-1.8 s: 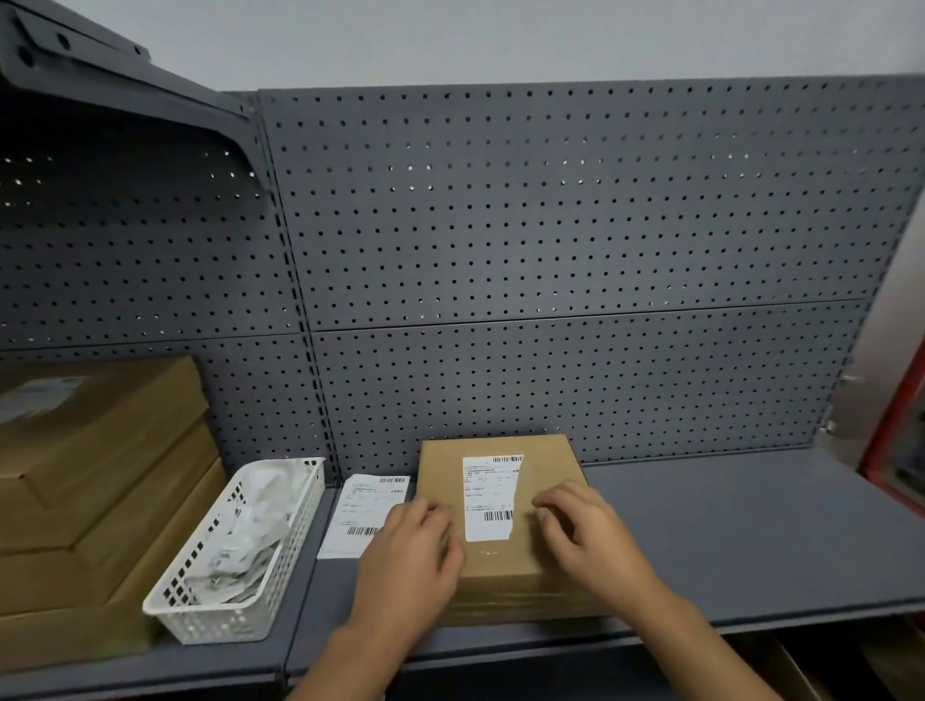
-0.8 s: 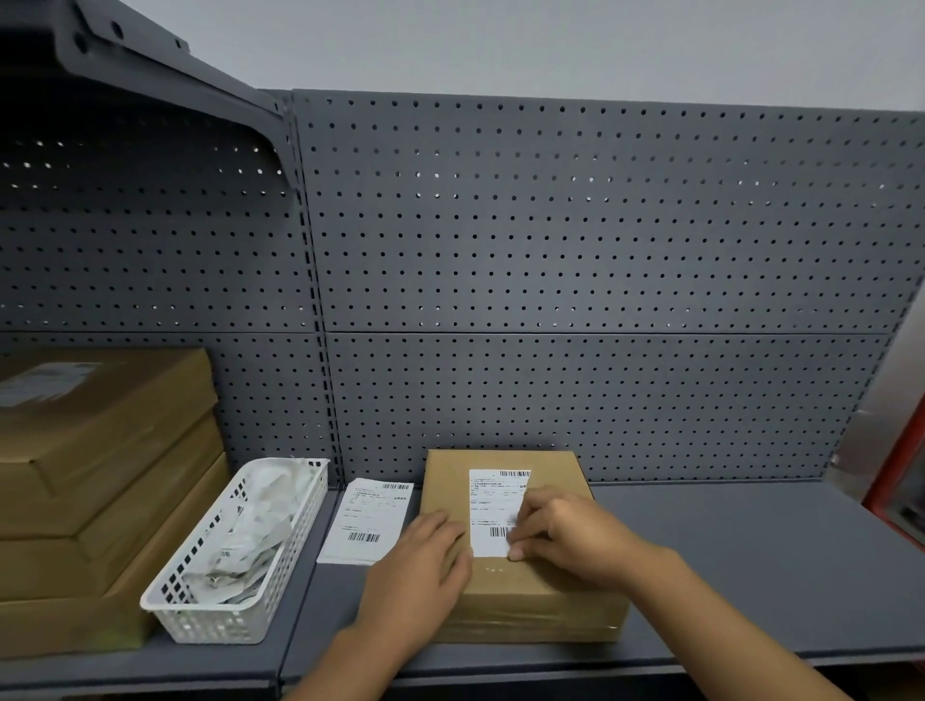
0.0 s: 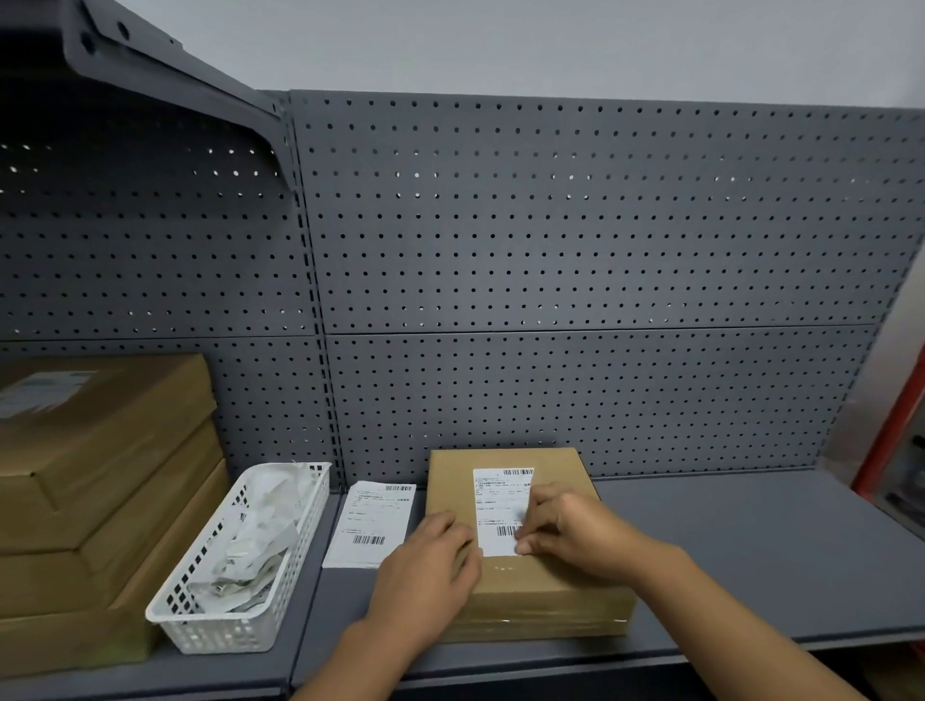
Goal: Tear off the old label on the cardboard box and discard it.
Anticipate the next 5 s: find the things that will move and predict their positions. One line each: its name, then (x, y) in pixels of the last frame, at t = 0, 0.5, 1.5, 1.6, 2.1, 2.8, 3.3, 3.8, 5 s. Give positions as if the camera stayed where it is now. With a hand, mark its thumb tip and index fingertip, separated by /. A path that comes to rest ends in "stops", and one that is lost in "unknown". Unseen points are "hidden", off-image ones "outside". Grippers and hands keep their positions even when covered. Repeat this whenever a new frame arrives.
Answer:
right hand: (515, 546)/(516, 536) (515, 549)/(515, 539) (514, 545)/(506, 536) (514, 545)/(507, 536) (522, 550)/(511, 533) (519, 544)/(512, 540) (517, 538)/(519, 541) (506, 538)/(515, 535) (512, 520)/(515, 531)

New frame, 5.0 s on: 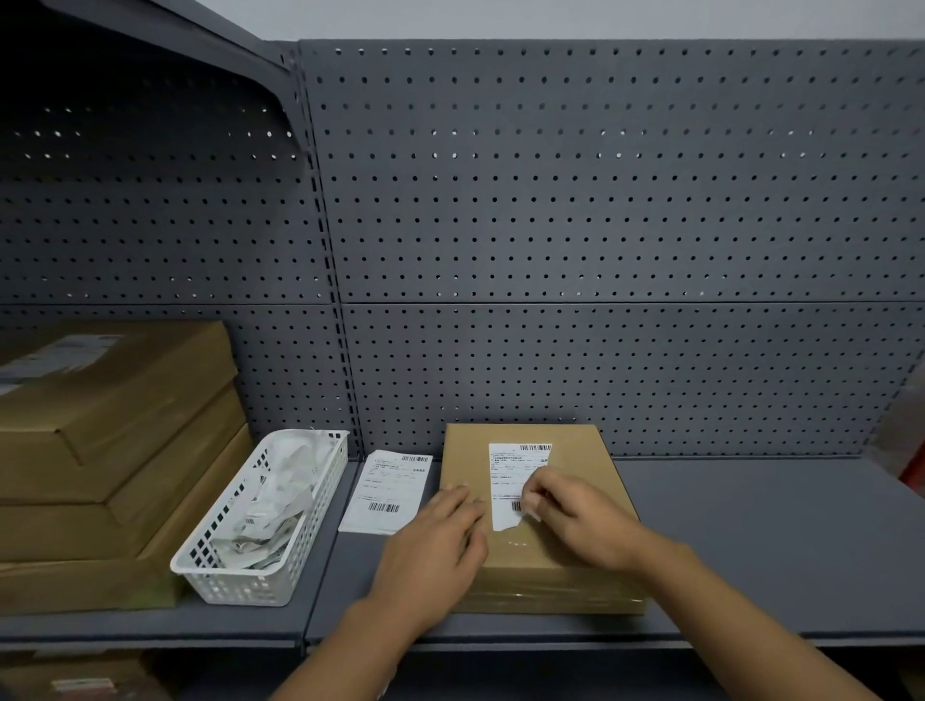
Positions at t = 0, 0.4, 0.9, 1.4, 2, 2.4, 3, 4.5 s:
torn old shipping label: (515, 484) (514, 483) (514, 482) (498, 473) (498, 473) (498, 473) (498, 473) (531, 452)
left hand: (483, 522)/(490, 494) (484, 523)/(490, 495) (484, 520)/(491, 493) (464, 488)/(464, 455) (304, 465)/(310, 453) (259, 507)/(263, 518) (306, 471)/(314, 454) (492, 524)/(477, 473)
right hand: (524, 496)/(527, 507) (510, 520)/(506, 519) (541, 485)/(530, 493) (514, 446)/(510, 442) (439, 453)/(428, 460) (510, 446)/(500, 455) (508, 535)/(499, 519) (552, 442)/(556, 465)

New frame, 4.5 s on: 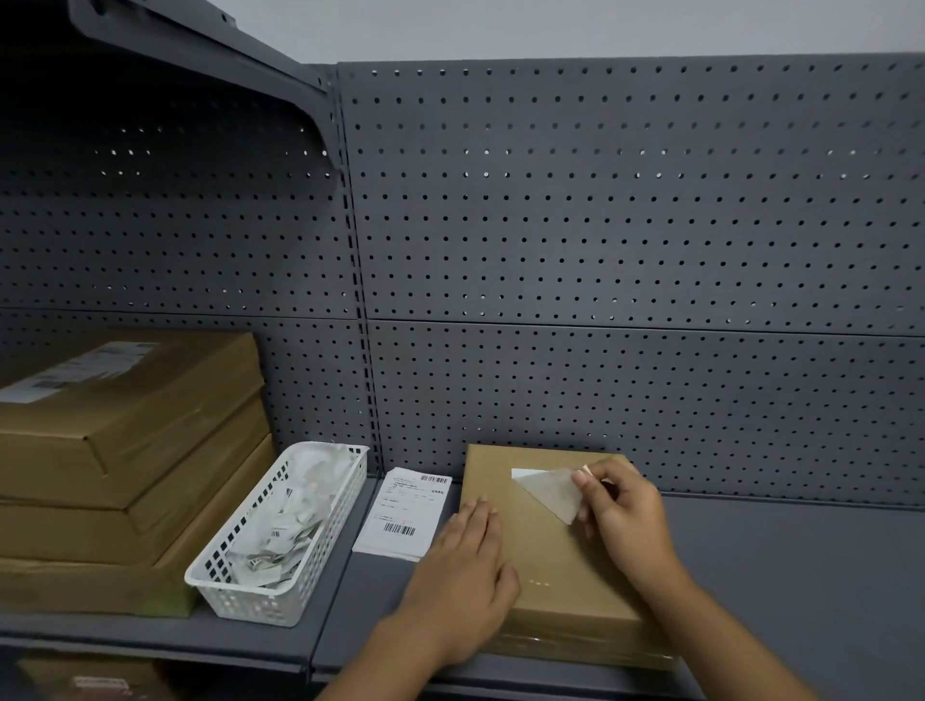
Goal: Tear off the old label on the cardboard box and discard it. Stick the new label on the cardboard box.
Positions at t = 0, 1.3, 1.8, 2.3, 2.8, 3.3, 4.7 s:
torn old shipping label: (552, 491) (593, 454) (608, 469) (438, 477) (287, 519) (280, 527) (280, 529)
left hand: (509, 559)/(496, 502) (525, 540)/(514, 491) (531, 509)/(531, 481) (411, 476)/(414, 476) (262, 534)/(289, 509) (294, 537)/(287, 565) (428, 545)/(418, 537)
right hand: (577, 474)/(580, 500) (602, 441)/(586, 452) (620, 451)/(606, 454) (532, 490)/(527, 469) (471, 505)/(463, 516) (503, 529)/(498, 511) (529, 534)/(516, 516)

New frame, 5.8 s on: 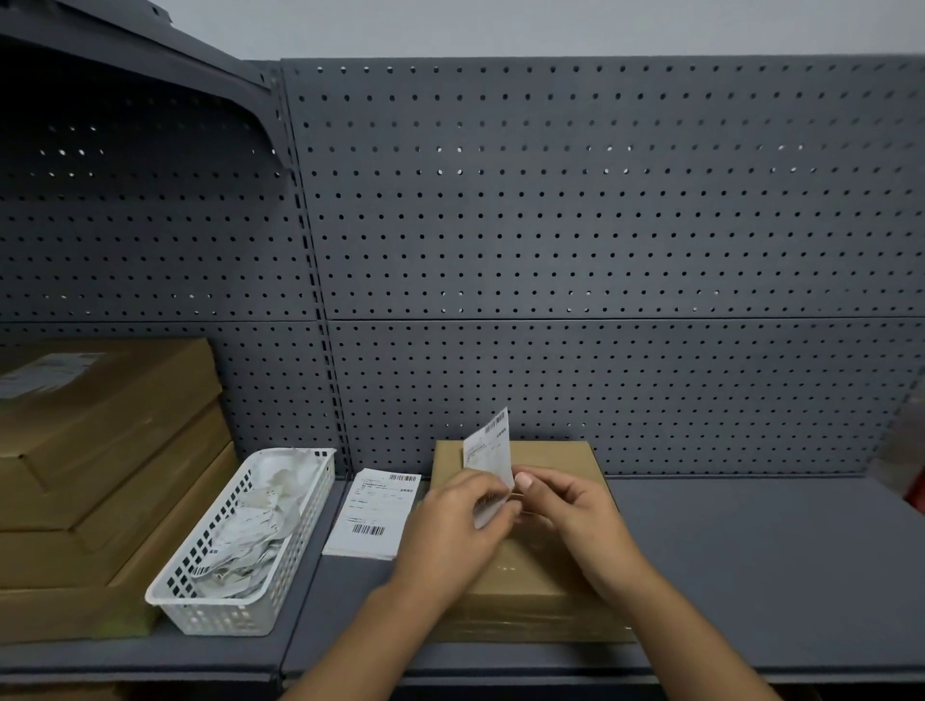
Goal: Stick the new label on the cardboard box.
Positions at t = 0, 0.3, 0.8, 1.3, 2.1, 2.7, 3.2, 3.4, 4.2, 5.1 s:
new shipping label: (490, 460) (490, 472) (489, 477) (489, 478) (495, 428) (490, 423) (492, 430) (494, 432) (495, 429) (503, 442)
left hand: (514, 502)/(508, 491) (514, 514)/(515, 493) (511, 518)/(509, 494) (507, 515)/(508, 490) (502, 488)/(508, 449) (505, 495)/(508, 453) (509, 502)/(511, 459) (513, 506)/(515, 460) (509, 501)/(512, 459) (511, 501)/(515, 470)
right hand: (525, 480)/(507, 470) (528, 495)/(512, 475) (523, 509)/(511, 478) (519, 517)/(509, 478) (531, 474)/(508, 447) (530, 482)/(512, 445) (529, 486)/(515, 447) (535, 488)/(518, 454) (530, 487)/(518, 454) (525, 490)/(519, 502)

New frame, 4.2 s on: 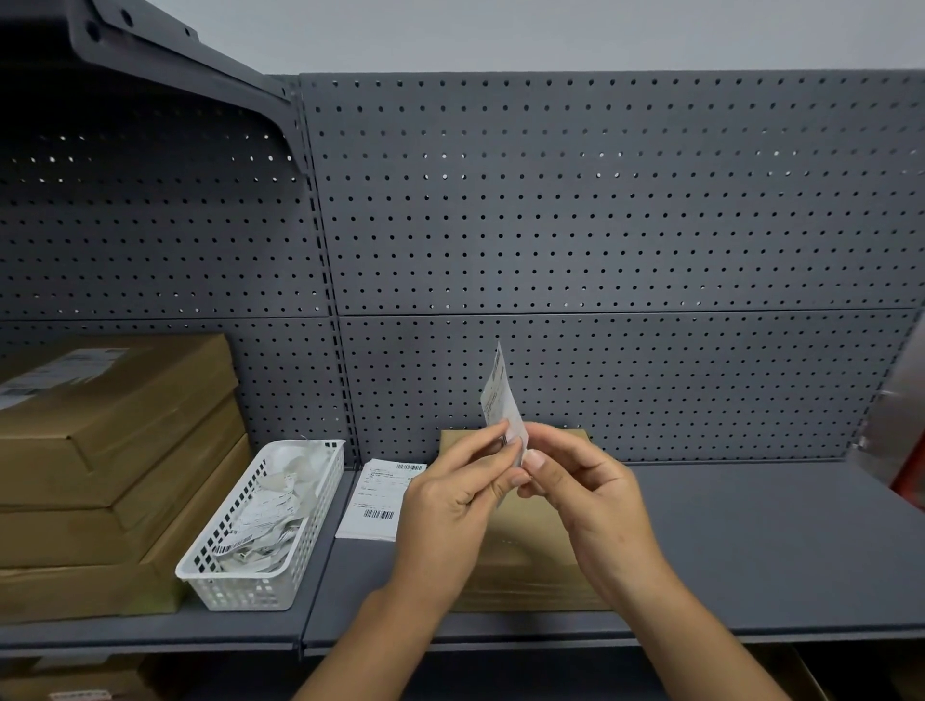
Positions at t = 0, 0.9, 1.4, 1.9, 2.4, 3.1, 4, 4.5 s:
new shipping label: (503, 405) (510, 417) (513, 413) (508, 487) (541, 500) (531, 488) (541, 444) (532, 441)
white label backing sheet: hidden hidden hidden hidden hidden hidden (482, 438) (295, 463)
left hand: (515, 471)/(517, 434) (517, 470)/(520, 444) (513, 468)/(526, 462) (480, 449)/(490, 463) (495, 436)/(503, 438) (529, 439)/(525, 448) (491, 449)/(483, 440) (285, 469)/(284, 424)
right hand: (534, 457)/(522, 429) (529, 462)/(524, 472) (528, 465)/(526, 479) (537, 440)/(540, 422) (505, 466)/(511, 464) (530, 462)/(542, 465) (563, 438)/(572, 457) (575, 434)/(573, 439)

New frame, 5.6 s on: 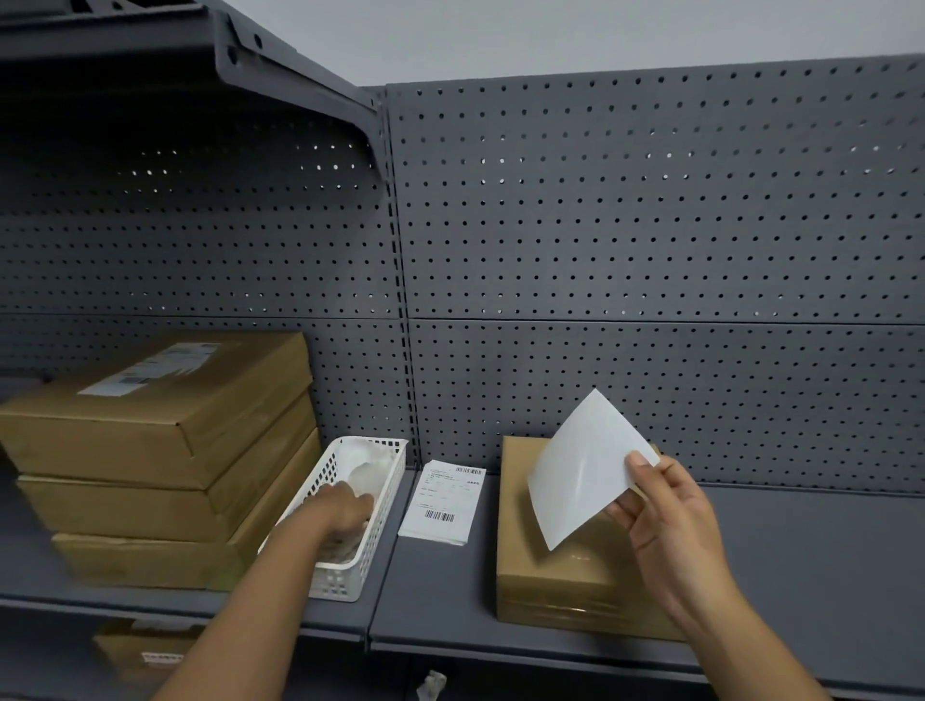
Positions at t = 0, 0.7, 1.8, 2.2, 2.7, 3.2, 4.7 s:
new shipping label: (588, 468) (574, 452) (620, 471) (609, 452) (597, 462) (597, 479) (593, 490)
left hand: (363, 489)/(340, 494) (494, 428)/(523, 446) (601, 481)/(570, 384) (568, 466)/(574, 432) (573, 500)/(565, 453) (575, 513)/(567, 467) (568, 521)/(571, 479)
right hand: (632, 455)/(638, 475) (613, 467)/(614, 461) (661, 485)/(673, 451) (648, 471)/(642, 452) (626, 492)/(624, 459) (620, 509)/(618, 475) (616, 523)/(614, 475)

